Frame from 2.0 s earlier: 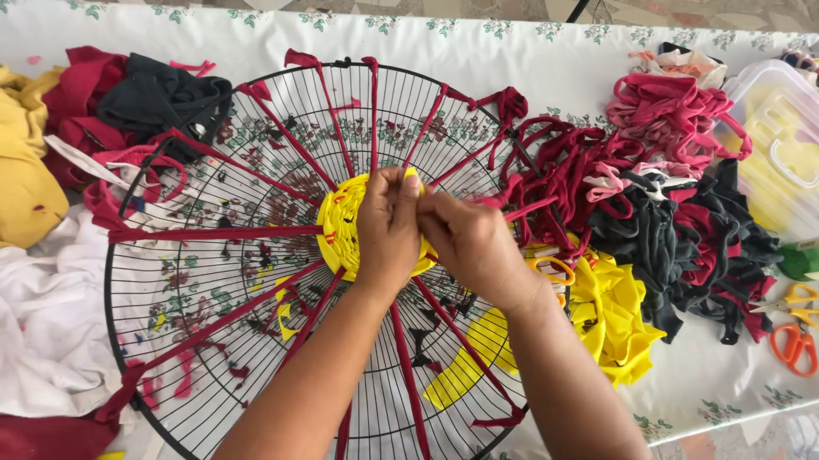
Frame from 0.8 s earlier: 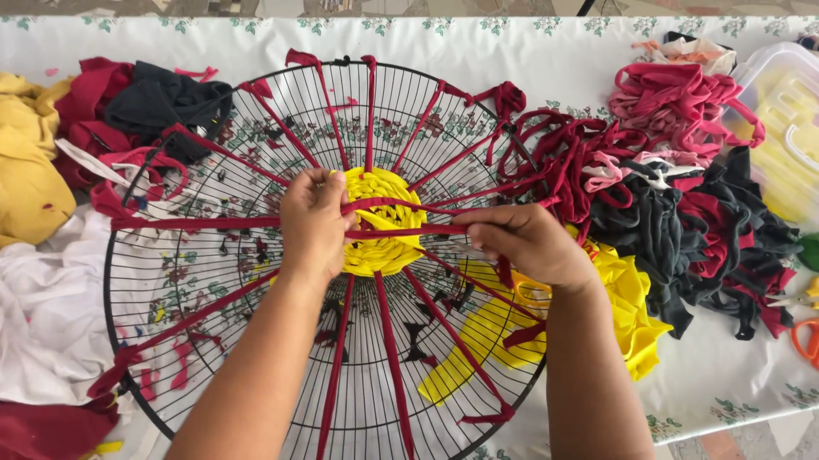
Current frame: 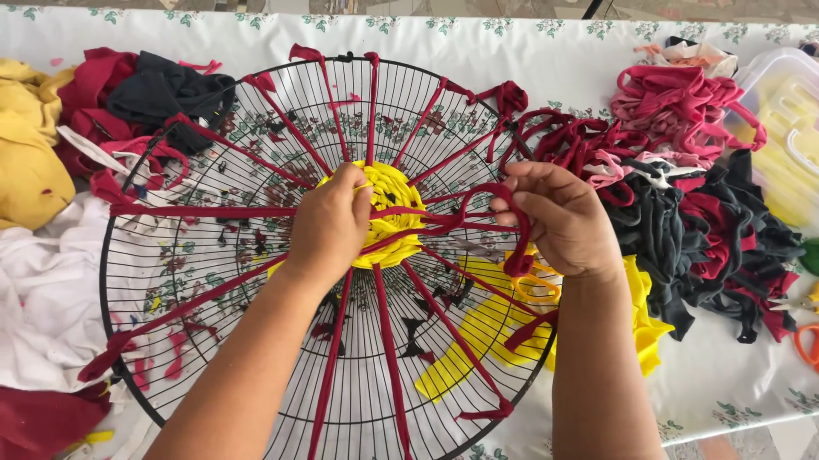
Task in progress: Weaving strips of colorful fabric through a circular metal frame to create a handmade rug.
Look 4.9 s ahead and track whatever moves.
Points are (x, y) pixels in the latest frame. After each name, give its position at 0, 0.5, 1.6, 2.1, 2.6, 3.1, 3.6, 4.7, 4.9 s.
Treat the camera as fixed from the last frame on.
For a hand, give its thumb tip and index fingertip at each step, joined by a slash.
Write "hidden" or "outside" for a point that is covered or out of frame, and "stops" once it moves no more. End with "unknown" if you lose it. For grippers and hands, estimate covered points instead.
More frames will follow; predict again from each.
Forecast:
long dark red fabric strip: (454, 217) (481, 209) (494, 215) (430, 244) (432, 255) (437, 255) (445, 247) (443, 232) (438, 240)
yellow fabric strip: (366, 192) (438, 218) (446, 245) (411, 232) (413, 244) (403, 227) (428, 228) stops
left hand: (366, 190)/(362, 187) (444, 219)/(444, 220) (455, 258)/(446, 250) (427, 243)/(412, 239) (427, 262)/(414, 253) (417, 231)/(407, 228) (430, 226)/(431, 233) (434, 229)/(435, 226) (429, 239)/(430, 222)
right hand: (518, 199)/(513, 168) (502, 187)/(502, 161) (536, 181)/(546, 159) (437, 255)/(431, 243) (429, 273)/(438, 269) (458, 248)/(452, 247) (451, 232)/(451, 222) (445, 236)/(444, 228) (430, 248)/(433, 229)

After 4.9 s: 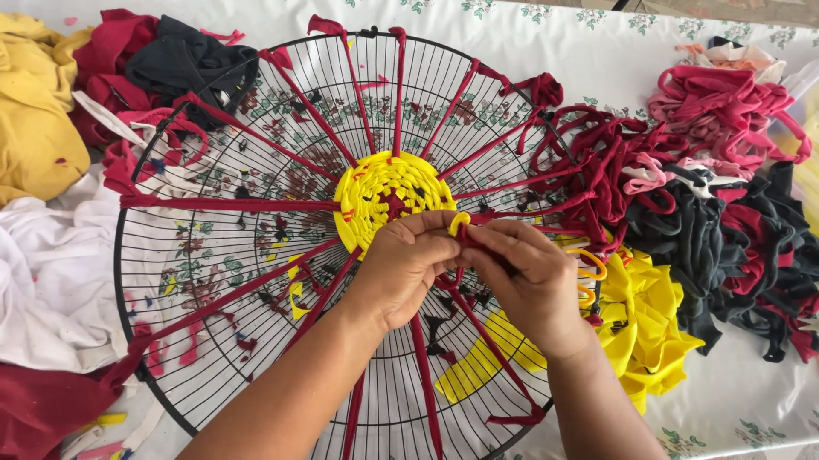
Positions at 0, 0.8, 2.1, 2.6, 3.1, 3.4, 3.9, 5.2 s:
long dark red fabric strip: (473, 243) (474, 241) (496, 235) (476, 226) (469, 232) (466, 228) (470, 238) (477, 227)
yellow fabric strip: (458, 224) (468, 225) (485, 248) (472, 252) (472, 258) (464, 250) (471, 262) (434, 242)
left hand: (461, 240)/(462, 222) (463, 228)/(463, 225) (472, 238)/(476, 224) (465, 232)/(467, 237) (467, 242)/(469, 245) (453, 216)/(460, 226) (476, 247)/(472, 233) (476, 235)/(481, 225)
right hand: (464, 251)/(469, 231) (471, 245)/(477, 237) (497, 240)/(495, 233) (478, 250)/(477, 247) (478, 251)/(478, 244) (481, 250)/(479, 246) (481, 246)/(481, 243) (485, 243)/(489, 230)

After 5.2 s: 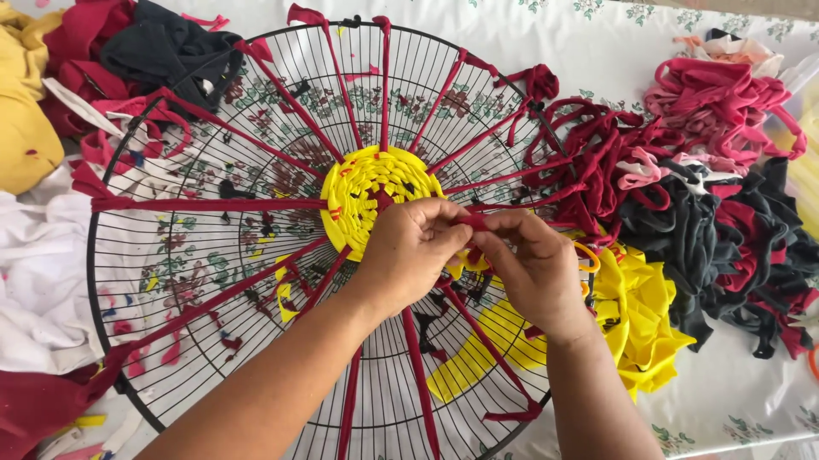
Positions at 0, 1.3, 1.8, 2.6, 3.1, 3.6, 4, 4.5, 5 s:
long dark red fabric strip: (471, 225) (422, 149) (450, 209) (427, 179) (421, 168) (423, 162) (421, 176) (425, 189) (423, 197)
left hand: (470, 234)/(475, 223) (421, 136)/(426, 137) (415, 163)/(418, 168) (398, 131)/(406, 142) (398, 108)/(401, 118) (394, 108)/(404, 126) (415, 103)/(420, 112) (390, 122)/(391, 128) (403, 126)/(403, 134)
right hand: (479, 242)/(483, 229) (422, 175)/(448, 207) (513, 145)/(507, 169) (442, 130)/(467, 177) (448, 120)/(478, 162) (464, 110)/(485, 160) (423, 111)/(450, 161) (443, 138)/(470, 178) (420, 223)/(417, 172)

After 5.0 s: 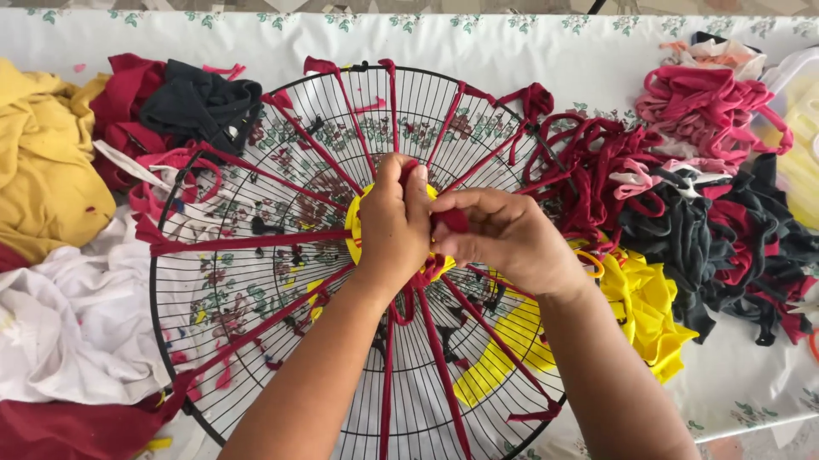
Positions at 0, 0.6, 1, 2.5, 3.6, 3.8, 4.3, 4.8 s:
long dark red fabric strip: (442, 227) (462, 209) (451, 211) (451, 251) (445, 268) (438, 268) (435, 267) (420, 244)
left hand: (420, 168)/(420, 173) (462, 190)/(459, 196) (471, 219)/(460, 200) (453, 211)/(459, 220) (458, 217)/(470, 215) (447, 206)/(460, 221) (440, 222)/(447, 226) (376, 143)/(395, 154)
right hand: (441, 252)/(434, 207) (478, 202)/(489, 174) (450, 223)/(450, 213) (460, 229)/(468, 225) (471, 226)/(470, 219) (466, 219)/(465, 217) (447, 227)/(447, 223) (432, 197)/(437, 188)

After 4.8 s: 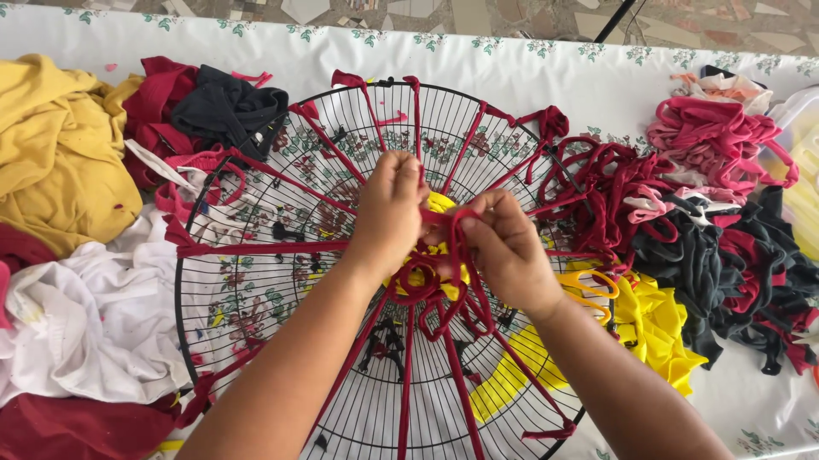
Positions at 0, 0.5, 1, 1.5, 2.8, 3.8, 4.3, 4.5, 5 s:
long dark red fabric strip: (445, 262) (495, 239) (496, 240) (482, 247) (409, 186) (415, 210) (420, 191) (431, 209) (451, 225)
left hand: (407, 162)/(424, 172) (359, 204)/(353, 208) (367, 161)/(372, 171) (451, 214)/(460, 214) (303, 130)/(312, 128) (389, 155)/(403, 152) (355, 144)/(367, 140) (419, 193)/(409, 131) (443, 220)/(444, 211)
right hand: (460, 217)/(466, 209) (540, 202)/(530, 197) (519, 198)/(507, 193) (497, 216)/(485, 214) (529, 207)/(526, 196) (418, 211)/(421, 197) (461, 187)/(461, 172) (465, 196)/(451, 185) (455, 207)/(444, 201)

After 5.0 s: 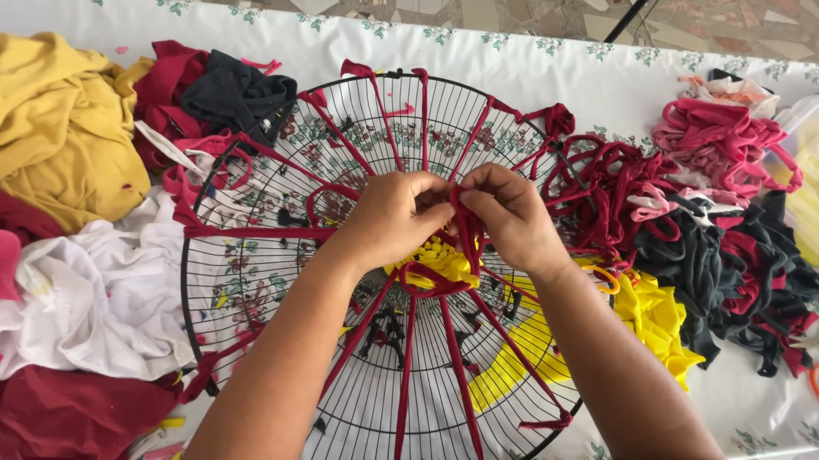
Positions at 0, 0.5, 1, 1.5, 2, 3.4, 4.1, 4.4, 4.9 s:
long dark red fabric strip: (458, 217) (427, 190) (469, 222) (453, 206) (407, 174) (357, 207) stops
yellow fabric strip: (468, 275) (468, 275) (468, 275) (468, 275) (468, 275) (486, 237) (487, 216) (489, 223) (494, 218)
left hand: (451, 211)/(452, 203) (336, 130)/(327, 129) (440, 197)/(455, 191) (413, 201)/(435, 141) (344, 135)/(350, 132) (461, 222)/(471, 179) (467, 195)/(470, 200) (465, 190)/(466, 199) (464, 204)/(470, 199)
right hand: (463, 199)/(452, 193) (495, 209)/(486, 206) (498, 216)/(490, 214) (504, 207)/(501, 202) (503, 221)/(494, 223) (488, 207)/(486, 199) (475, 222)/(478, 197) (464, 225)/(479, 204) (478, 211)/(481, 201)

